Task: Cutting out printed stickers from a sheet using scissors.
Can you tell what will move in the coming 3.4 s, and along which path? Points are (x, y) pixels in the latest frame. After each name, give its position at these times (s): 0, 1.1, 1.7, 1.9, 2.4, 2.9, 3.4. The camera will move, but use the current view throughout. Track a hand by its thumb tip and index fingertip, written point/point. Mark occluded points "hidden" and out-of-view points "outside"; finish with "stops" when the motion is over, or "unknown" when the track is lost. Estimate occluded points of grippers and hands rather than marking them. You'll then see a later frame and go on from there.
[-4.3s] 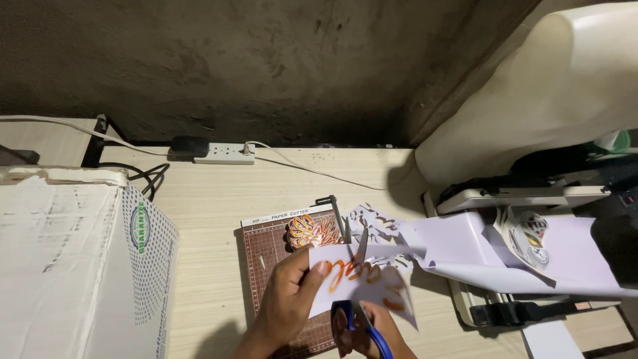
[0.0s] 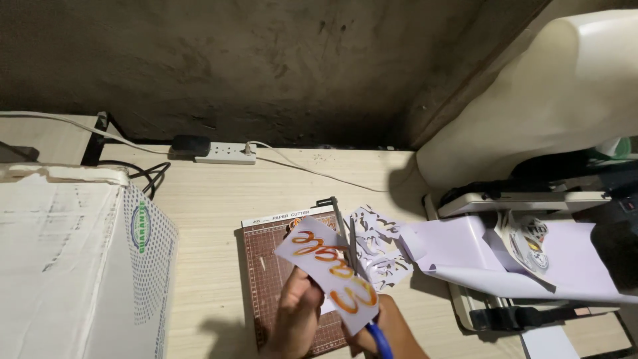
blue-handled scissors: (365, 311) (362, 297) (368, 302) (369, 302) stops
sticker sheet with large orange 'Eagle' lettering: (331, 267) (325, 274) (323, 279) (322, 280) (325, 281) (331, 293) (339, 297)
left hand: (304, 283)/(326, 252) (315, 252)/(306, 276) (320, 252)/(302, 279) (321, 251)/(293, 278) (324, 255)/(300, 281) (338, 266)/(328, 284) (343, 269)/(318, 295)
right hand: (342, 326)/(336, 309) (360, 337)/(362, 332) (380, 347)/(390, 340) (381, 347)/(393, 342) (386, 351)/(401, 343) (381, 352)/(385, 340) (378, 349)/(374, 332)

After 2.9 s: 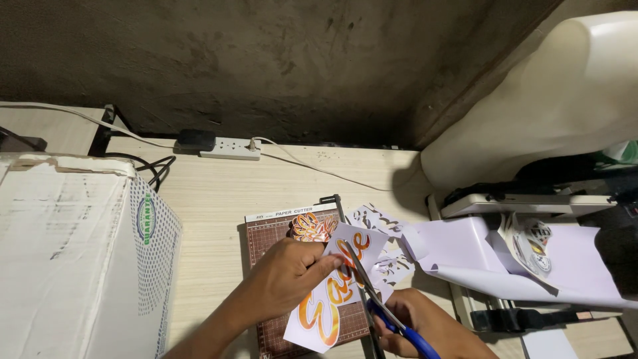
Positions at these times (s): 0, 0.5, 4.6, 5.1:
sticker sheet with large orange 'Eagle' lettering: (332, 286) (340, 290) (352, 301) (346, 302)
left hand: (339, 260)/(329, 278) (344, 263)/(319, 288) (343, 259)/(343, 285) (343, 259)/(335, 288)
right hand: (380, 346)/(385, 334) (377, 343)/(374, 326) (393, 345)/(391, 338) (392, 340)/(403, 332)

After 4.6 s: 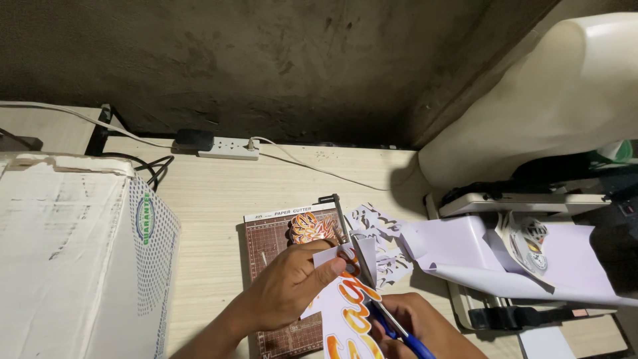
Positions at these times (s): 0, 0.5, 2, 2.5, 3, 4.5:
blue-handled scissors: (377, 303) (380, 300) hidden hidden hidden (354, 287)
sticker sheet with large orange 'Eagle' lettering: (351, 302) (344, 303) (369, 285) (350, 296) (347, 302) (301, 267)
left hand: (342, 260)/(341, 286) (341, 260)/(333, 289) (335, 258)/(346, 246) (334, 251)/(337, 266) (338, 253)/(326, 281) (335, 266)/(338, 262)
right hand: (391, 345)/(389, 338) (390, 341)/(402, 332) unknown

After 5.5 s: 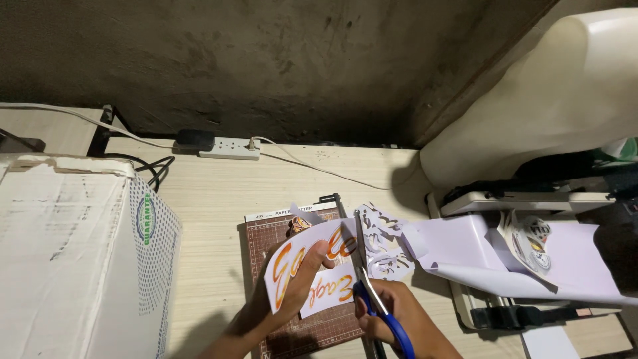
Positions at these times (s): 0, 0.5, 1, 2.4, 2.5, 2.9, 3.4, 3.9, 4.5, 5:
blue-handled scissors: (369, 288) (372, 299) (370, 306) (372, 308) (373, 309) (381, 302) (382, 298) (375, 298) stops
sticker sheet with large orange 'Eagle' lettering: (304, 255) (312, 223) (338, 220) (344, 219) (342, 221) (325, 237) (327, 262) (321, 277) (333, 295) (344, 298)
left hand: (324, 245)/(332, 254) (307, 209)/(308, 193) (338, 199)/(333, 221) (342, 204)/(334, 244) (339, 208)/(336, 245) (323, 232)/(338, 236) (328, 263)/(328, 240) (346, 244)/(333, 259) (356, 253)/(336, 280) (354, 256)/(338, 281)
right hand: (363, 322)/(370, 315) (369, 338)/(377, 331) (386, 351)/(393, 342) (382, 349)/(392, 348) (383, 346)/(393, 346) (389, 351)/(401, 349) (382, 340)/(392, 343) (379, 338)/(394, 340) (376, 345)/(377, 336) (360, 340)/(363, 331)

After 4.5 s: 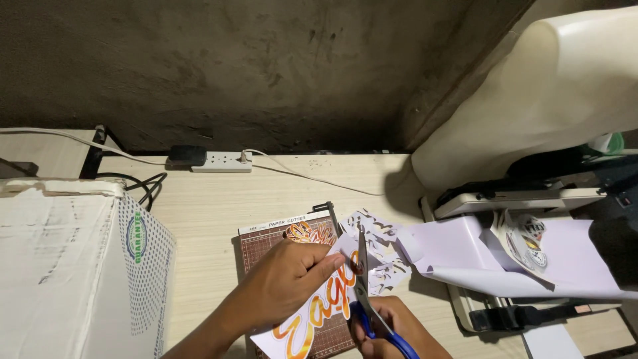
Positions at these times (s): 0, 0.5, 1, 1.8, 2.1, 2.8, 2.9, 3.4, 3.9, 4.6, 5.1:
blue-handled scissors: (364, 301) (363, 300) (364, 300) (371, 295) (376, 295) (392, 292) (375, 282) (350, 287) (357, 292) (356, 302) (348, 305)
sticker sheet with large orange 'Eagle' lettering: (321, 301) (332, 304) (333, 304) (324, 313) (322, 316) (313, 309) (304, 273) (302, 260) (298, 249) (322, 222) (339, 217)
left hand: (341, 258)/(324, 286) (340, 261)/(326, 288) (339, 263)/(322, 288) (341, 271)/(308, 293) (340, 275)/(304, 296) (313, 254)/(323, 278) (325, 262)/(328, 259) (317, 253)/(332, 266) (319, 253)/(327, 256) (324, 250)/(328, 253) (318, 256)/(316, 273)
right hand: (369, 350)/(370, 340) (354, 346)/(357, 336) (353, 339)/(353, 337) (371, 343)/(371, 333) (384, 346)/(390, 337) (396, 340)/(408, 329) (370, 321)/(380, 322) (339, 323)/(338, 313) (355, 330)/(357, 322) (363, 349)/(371, 341) (342, 348)/(348, 345)

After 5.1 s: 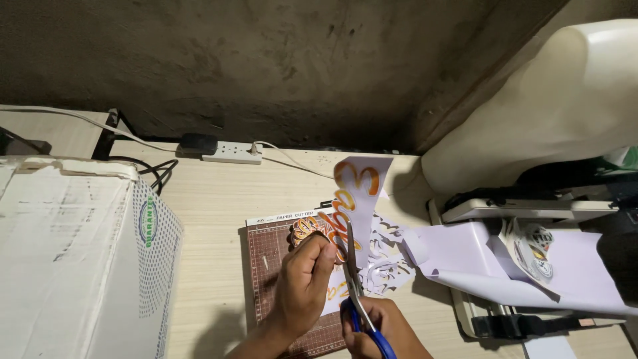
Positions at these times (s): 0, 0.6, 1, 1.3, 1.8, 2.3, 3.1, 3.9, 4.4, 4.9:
blue-handled scissors: (356, 298) (359, 297) (362, 298) (366, 300) (370, 301) (360, 294) (360, 299) (366, 299) (368, 299) (378, 296)
sticker sheet with large orange 'Eagle' lettering: (354, 209) (371, 216) (379, 227) (376, 244) (376, 238) (379, 244) (377, 237) (352, 228) (354, 230) (346, 237)
left hand: (332, 247)/(328, 264) (338, 252)/(333, 264) (338, 255)/(334, 266) (339, 258)/(325, 273) (338, 257)/(328, 274) (342, 264)/(336, 282) (346, 266)/(342, 282) (337, 209)/(325, 220) (336, 213)/(322, 224) (315, 238)/(316, 232)
right hand: (349, 340)/(354, 338) (355, 340)/(359, 334) (367, 342)/(374, 338) (372, 347)/(385, 342) (373, 344)/(385, 341) (360, 342)/(364, 331) (360, 345)/(366, 337) (371, 346)/(375, 339) (373, 346)/(380, 341) (373, 339)/(379, 337)

